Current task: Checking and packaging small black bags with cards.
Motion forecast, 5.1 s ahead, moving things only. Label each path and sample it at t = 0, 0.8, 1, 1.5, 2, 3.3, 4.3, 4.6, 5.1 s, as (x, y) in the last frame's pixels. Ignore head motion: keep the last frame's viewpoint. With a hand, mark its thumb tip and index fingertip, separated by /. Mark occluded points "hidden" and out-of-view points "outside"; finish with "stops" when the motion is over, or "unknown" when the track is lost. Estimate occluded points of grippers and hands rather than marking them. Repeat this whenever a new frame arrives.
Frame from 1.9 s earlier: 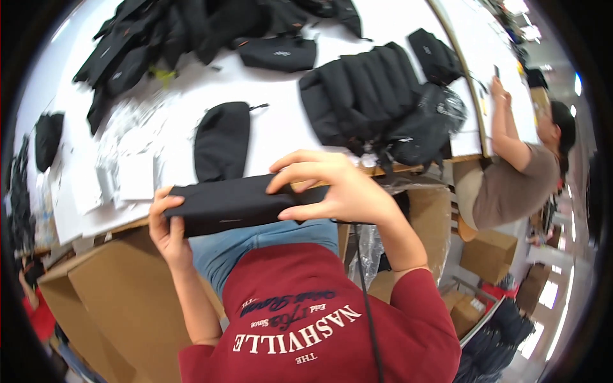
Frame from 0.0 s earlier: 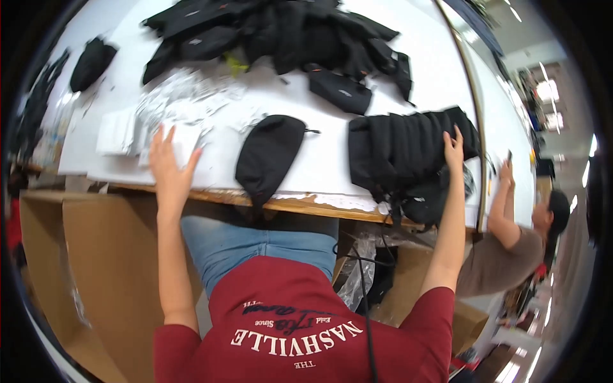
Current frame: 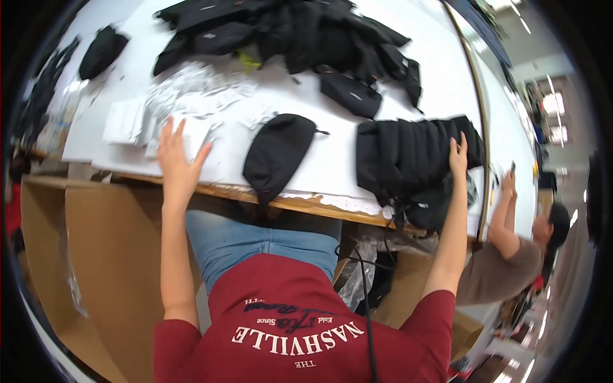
black zip pouch: (452, 143) (440, 137) stops
black zip pouch: (279, 155) (279, 155) (278, 156) (310, 166) (300, 160) (292, 155) stops
black and white tag card: hidden hidden hidden hidden hidden hidden (225, 146) (244, 174) (254, 186)
left hand: (204, 147)/(179, 122) (261, 168)/(233, 145) (268, 173)/(251, 152) (293, 167)/(294, 156) (250, 150)/(247, 148) (202, 153)/(164, 124) (221, 167)/(220, 160) (240, 177)/(239, 167) (249, 180)/(248, 163)
right hand: (450, 137)/(458, 132) (372, 126)/(373, 104) (307, 150)/(310, 113) (319, 159)/(314, 142) (284, 167)/(276, 157) (292, 199)/(290, 211) (299, 206)/(299, 217) (294, 209)/(295, 220) (289, 194)/(290, 202)

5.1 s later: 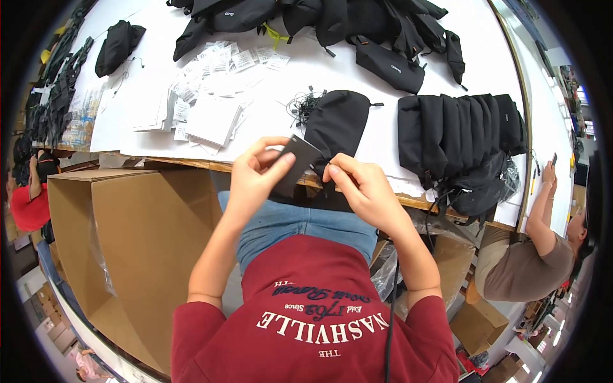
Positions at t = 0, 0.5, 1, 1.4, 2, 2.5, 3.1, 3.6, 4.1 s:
black zip pouch: (336, 126) (336, 126) (336, 126) (336, 126) (334, 137) (332, 150) (329, 150) stops
black and white tag card: (294, 165) (304, 189) (324, 218) (340, 254) (341, 222) hidden hidden hidden (334, 217)
black tag string fastener: (326, 166) (322, 168) (332, 189) (340, 226) hidden hidden hidden (330, 209) (334, 220)
left hand: (289, 159)/(288, 140) (311, 185)/(314, 163) (320, 202)/(324, 189) (337, 225)/(335, 223) (330, 206)/(327, 199) (321, 212)/(323, 201) (317, 209)/(316, 202) (318, 213)/(318, 211) (325, 221)/(323, 223)
right hand: (332, 175)/(332, 184) (325, 176)/(334, 181) (334, 196)/(334, 200) (342, 221)/(340, 231) (351, 208)/(350, 208) (335, 217)/(332, 208) (329, 217)/(329, 209) (346, 209)/(346, 203) (341, 211)/(343, 206)

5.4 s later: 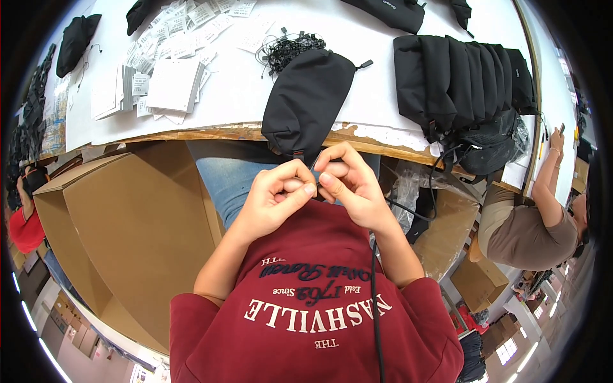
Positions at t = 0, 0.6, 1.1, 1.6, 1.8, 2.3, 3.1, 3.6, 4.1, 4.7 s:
black zip pouch: (307, 101) (307, 101) (307, 101) (315, 125) (324, 144) (327, 147) (312, 148) (314, 151) (310, 187) (324, 182)
black tag string fastener: (317, 185) (322, 182) (336, 222) hidden hidden hidden hidden hidden hidden hidden
left hand: (312, 186)/(307, 191) (318, 182)/(313, 177) (331, 218)/(325, 214) (315, 158)/(297, 145) (322, 164)/(300, 147) (275, 148)/(264, 140) (319, 180)/(290, 114) (288, 163)/(266, 120) (282, 187)/(299, 180) (287, 201)/(302, 193)
right hand: (322, 176)/(319, 168) (326, 178)/(328, 170) (344, 135)/(335, 144) (339, 165)/(337, 150) (342, 185)/(336, 164) (359, 183)/(341, 139) (316, 187)/(326, 167) (334, 167)/(345, 165) (325, 179)/(339, 176) (333, 157)/(347, 162)

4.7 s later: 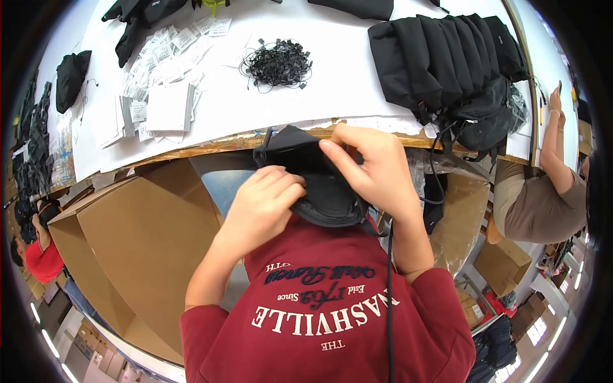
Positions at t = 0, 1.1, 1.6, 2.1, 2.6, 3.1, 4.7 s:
black zip pouch: (321, 180) (274, 202) (284, 207) (285, 192) (293, 201) (314, 194) (279, 113)
black and white tag card: hidden (359, 150) (391, 157) (445, 120) (366, 121) hidden hidden
left hand: (288, 204)/(300, 193) (279, 216)/(280, 204) (292, 215)/(300, 208) (267, 206)/(263, 197) (280, 217)/(277, 207) (296, 204)/(297, 193) (260, 113)/(264, 98)
right hand: (322, 153)/(337, 156) (365, 153)/(380, 148) (375, 179)/(378, 142) (443, 124)/(439, 119) (379, 116)/(369, 112) (314, 194)/(325, 185) (316, 142)/(324, 127)

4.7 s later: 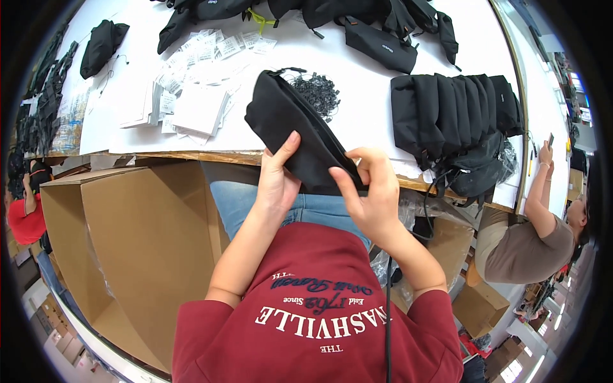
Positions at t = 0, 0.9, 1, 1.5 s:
black zip pouch: (302, 139) (342, 192) (336, 202) (325, 209)
left hand: (292, 135)/(295, 122) (344, 173)/(351, 169) (334, 184)/(347, 181) (334, 152)/(343, 158)
right hand: (338, 170)/(348, 159) (383, 149)/(388, 143) (378, 161)/(385, 157) (356, 165)/(361, 162)

